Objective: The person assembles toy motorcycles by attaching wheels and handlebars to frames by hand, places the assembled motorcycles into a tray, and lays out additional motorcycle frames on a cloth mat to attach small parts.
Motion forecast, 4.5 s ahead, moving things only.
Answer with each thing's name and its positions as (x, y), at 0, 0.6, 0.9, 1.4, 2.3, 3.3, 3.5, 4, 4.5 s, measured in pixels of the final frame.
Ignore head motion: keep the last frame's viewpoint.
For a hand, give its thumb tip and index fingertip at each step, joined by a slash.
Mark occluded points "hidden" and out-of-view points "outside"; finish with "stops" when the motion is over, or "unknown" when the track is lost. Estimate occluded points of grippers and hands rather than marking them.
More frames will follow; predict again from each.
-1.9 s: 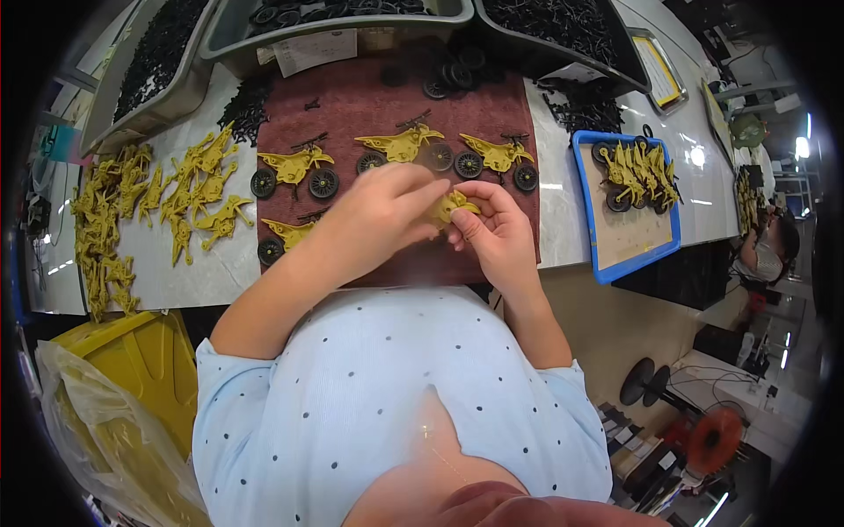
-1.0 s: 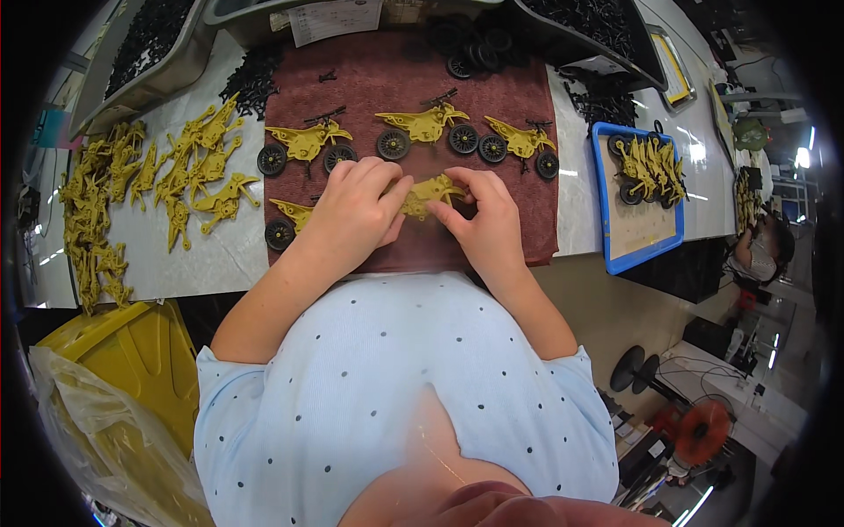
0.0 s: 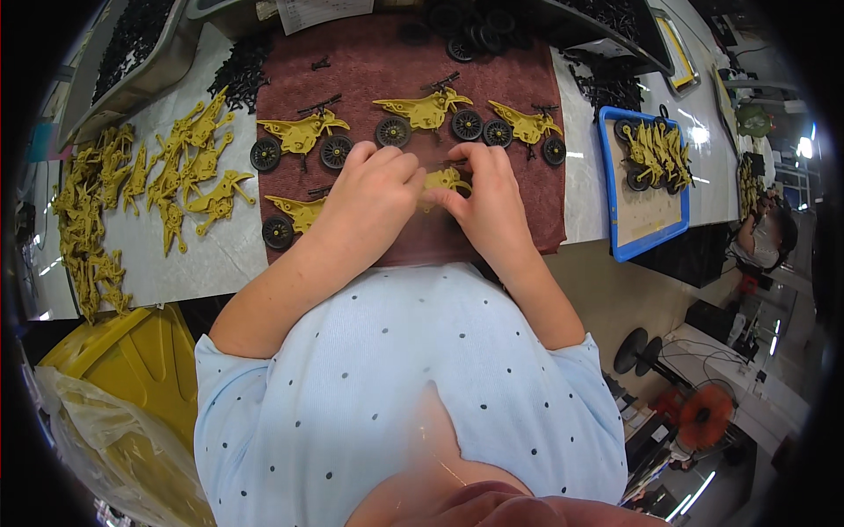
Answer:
yellow toy motorcycle: (435, 186) (433, 186) (429, 182) (448, 172) (477, 187) (639, 157) (636, 149) (626, 154) (626, 154)
yellow toy motorcycle: (301, 213) (301, 213) (301, 213) (301, 213) (301, 213) (301, 213) (301, 213) (301, 213) (331, 233)
yellow motorcycle frame half: (219, 199) (219, 199) (219, 199) (219, 199) (219, 199) (219, 199) (219, 199) (228, 197) (330, 222)
left hand: (408, 205)/(423, 174) (413, 196)/(415, 184) (407, 192)/(412, 173) (422, 198)/(420, 173) (447, 213)/(459, 170) (253, 134)/(259, 110) (175, 173)/(172, 155) (230, 221)/(217, 189) (312, 249)/(312, 211)
right hand: (430, 191)/(455, 155) (425, 204)/(449, 154) (424, 196)/(450, 153) (517, 200)/(480, 139) (524, 184)/(523, 140) (637, 160)/(651, 169) (634, 154)/(662, 177) (544, 119)/(569, 99) (364, 223)/(364, 181)

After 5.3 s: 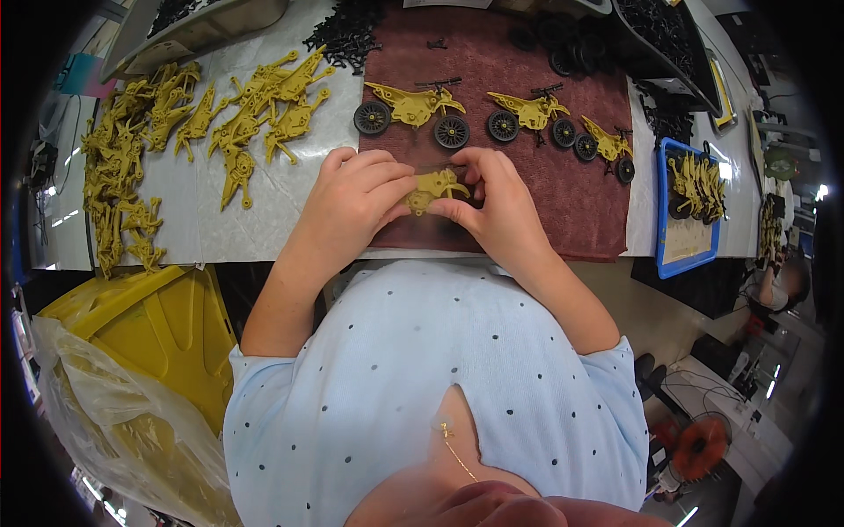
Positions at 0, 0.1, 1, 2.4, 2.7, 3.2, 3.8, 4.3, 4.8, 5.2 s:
yellow toy motorcycle: (430, 195) (430, 195) (430, 193) (462, 193) (464, 190) (461, 190) (465, 191) (472, 196) (451, 204) (456, 204)
yellow motorcycle frame half: (430, 190) (430, 190) (432, 188) (468, 190) (469, 187) (465, 189) (471, 189) (478, 194) (455, 207) (459, 206)
left hand: (403, 211)/(413, 181) (406, 211)/(415, 182) (404, 212)/(411, 190) (442, 224)/(452, 201) (444, 221)/(454, 194) (443, 211)/(447, 202) (444, 218)/(451, 197) (444, 226)/(454, 200) (435, 218)/(429, 189) (428, 211)/(434, 189)
right hand: (435, 206)/(459, 161) (429, 206)/(466, 158) (427, 206)/(459, 130) (457, 198)/(499, 163) (458, 205)/(498, 159) (458, 211)/(488, 171) (467, 199)/(498, 158) (470, 202)/(485, 184) (473, 207)/(481, 182) (472, 208)/(477, 182)

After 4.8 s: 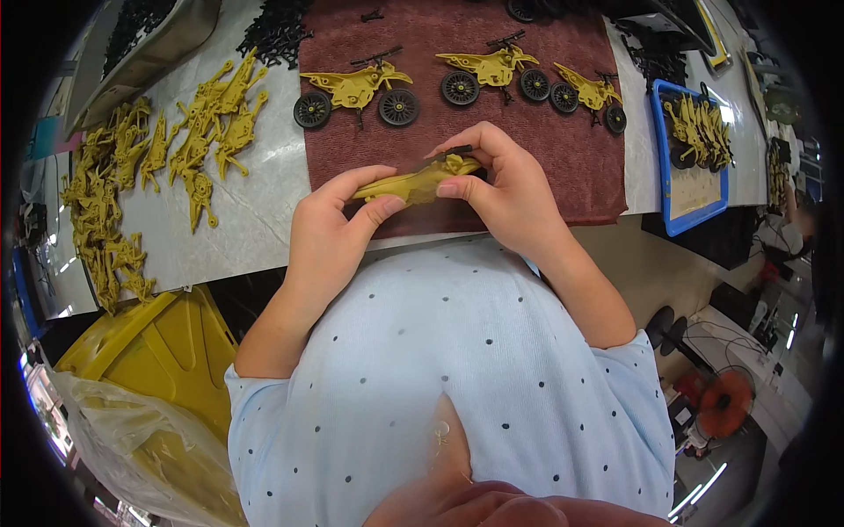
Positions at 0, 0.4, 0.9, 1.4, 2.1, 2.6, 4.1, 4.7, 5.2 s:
yellow toy motorcycle: (415, 184) (421, 185) (417, 159) (431, 163) (428, 186) (425, 188) (447, 149) (465, 147) (690, 128)
yellow motorcycle frame half: (415, 188) (420, 188) (416, 158) (429, 160) (421, 180) (418, 182) (449, 150) (471, 147) (691, 128)
left hand: (398, 203)/(390, 172) (390, 197)/(392, 172) (375, 153)/(387, 151) (384, 139)/(419, 158) (390, 150)/(413, 185) (394, 153)/(410, 189) (404, 162)/(413, 128) (440, 175)/(439, 142) (445, 169)/(444, 109)
right hand: (438, 184)/(444, 154) (438, 186)/(440, 156) (481, 120)/(456, 93) (461, 170)/(457, 134) (466, 177)/(442, 159) (454, 182)/(441, 168) (464, 154)/(468, 122) (474, 147)/(502, 93) (704, 135)/(713, 141)

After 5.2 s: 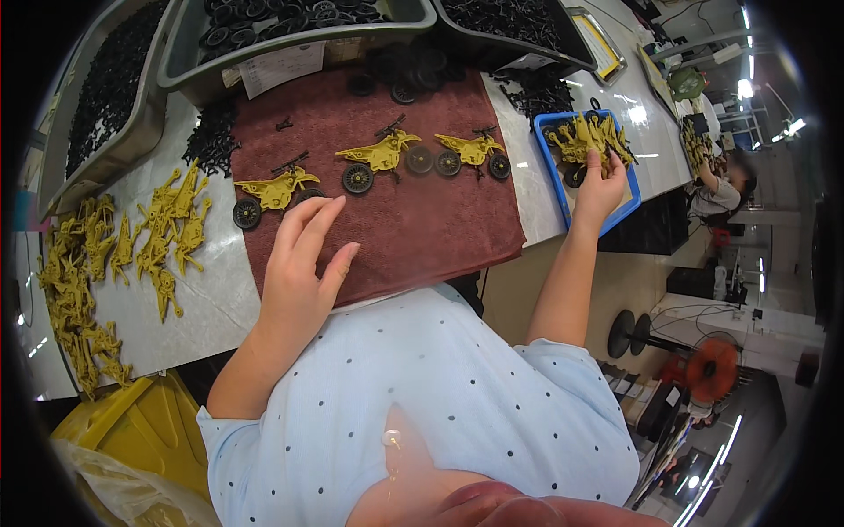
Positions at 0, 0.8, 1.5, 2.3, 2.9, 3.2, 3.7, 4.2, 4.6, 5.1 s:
yellow toy motorcycle: (276, 191) (276, 191) (276, 191) (295, 188) (291, 195) stops
yellow motorcycle frame half: (186, 194) (183, 198) (232, 176) (290, 181) (286, 190) stops
left hand: (351, 249)/(340, 203) (202, 219)/(189, 204) (224, 191)/(220, 172) (282, 212)/(276, 172) (279, 218)/(275, 182) stops
right hand: (591, 147)/(603, 148) (578, 142)/(618, 161) (448, 154)/(441, 130) (314, 184)/(310, 156) (311, 191)/(311, 169) (311, 190)/(310, 167) (308, 189)/(307, 164) (308, 190)/(307, 167) (298, 203)/(302, 163) (297, 203)/(298, 165)

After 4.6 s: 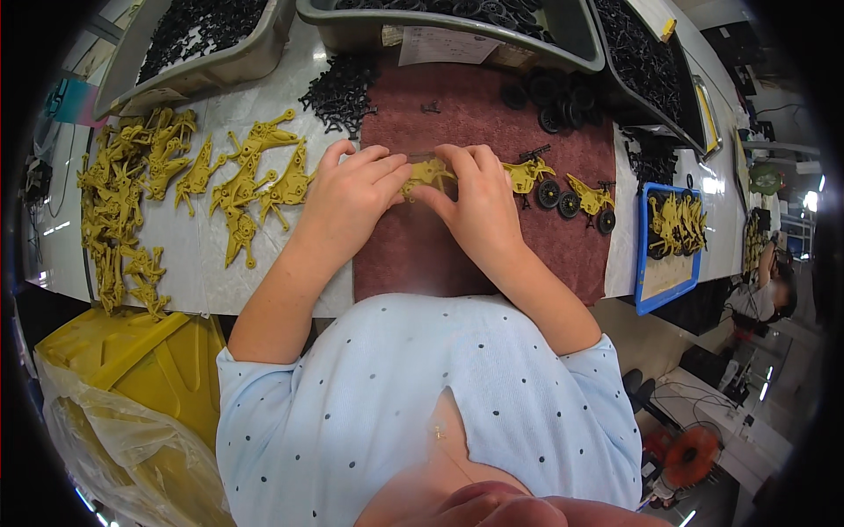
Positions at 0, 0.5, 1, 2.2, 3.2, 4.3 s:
yellow toy motorcycle: (422, 180) (420, 179) (422, 191) (418, 190) (414, 185) (439, 206)
yellow motorcycle frame half: (422, 177) (419, 175) (418, 187) (414, 186) (413, 183) (443, 214)
left hand: (398, 196)/(406, 167) (396, 194)/(405, 164) (398, 220)/(401, 182) (392, 216)/(393, 181) (393, 204)/(391, 189) (414, 223)/(417, 195)
right hand: (422, 191)/(440, 153) (420, 191)/(435, 153) (437, 197)/(445, 166) (423, 199)/(437, 163) (417, 191)/(440, 131) (458, 218)/(456, 193)

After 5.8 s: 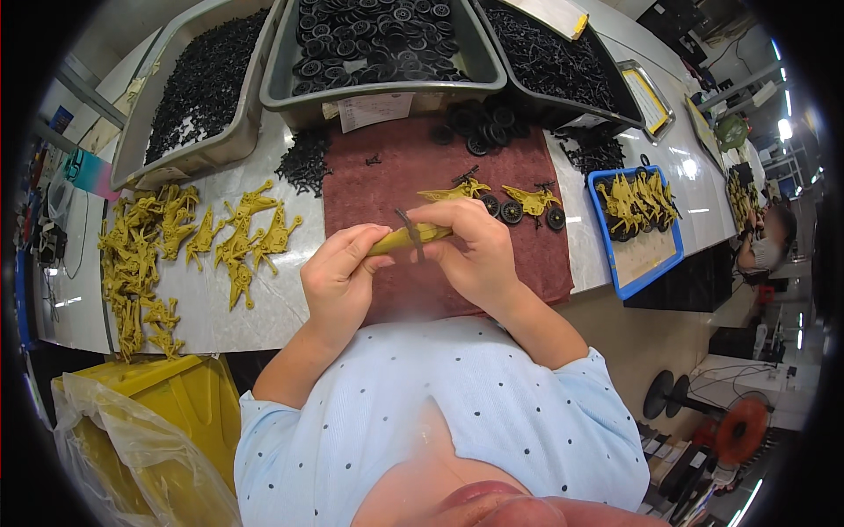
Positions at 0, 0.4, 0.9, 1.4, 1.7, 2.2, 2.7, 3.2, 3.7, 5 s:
yellow toy motorcycle: (616, 206) (616, 206) (616, 206) (616, 206) (616, 206) (604, 191) (594, 184) (589, 200) (589, 200) hidden
yellow toy motorcycle: (410, 237) (406, 231) (410, 238) (550, 185) (674, 234) (598, 174) (590, 170) (584, 196) (584, 196) hidden
yellow motorcycle frame half: (410, 240) (406, 233) (410, 238) (550, 185) (674, 234) (598, 174) (590, 170) (584, 196) (584, 196) hidden
yellow toy motorcycle: hidden hidden hidden hidden hidden (660, 197) (660, 197) (671, 181) (668, 241) (676, 243)
left hand: (384, 254)/(384, 228) (382, 253)/(381, 227) (375, 235)/(392, 258) (417, 262)/(413, 216) (400, 259)/(406, 237) (395, 243)/(401, 229) (396, 241)/(400, 228) (393, 241)/(396, 229) (397, 243)/(404, 230) (295, 245)/(281, 218)
right hand: (416, 253)/(416, 220) (420, 235)/(411, 205) (422, 274)/(429, 201) (569, 205)/(585, 183) (682, 241)/(683, 243) (625, 174)/(631, 176) (616, 172)/(616, 188) (686, 197)/(685, 206) (682, 243)/(684, 253) (584, 191)/(581, 179)

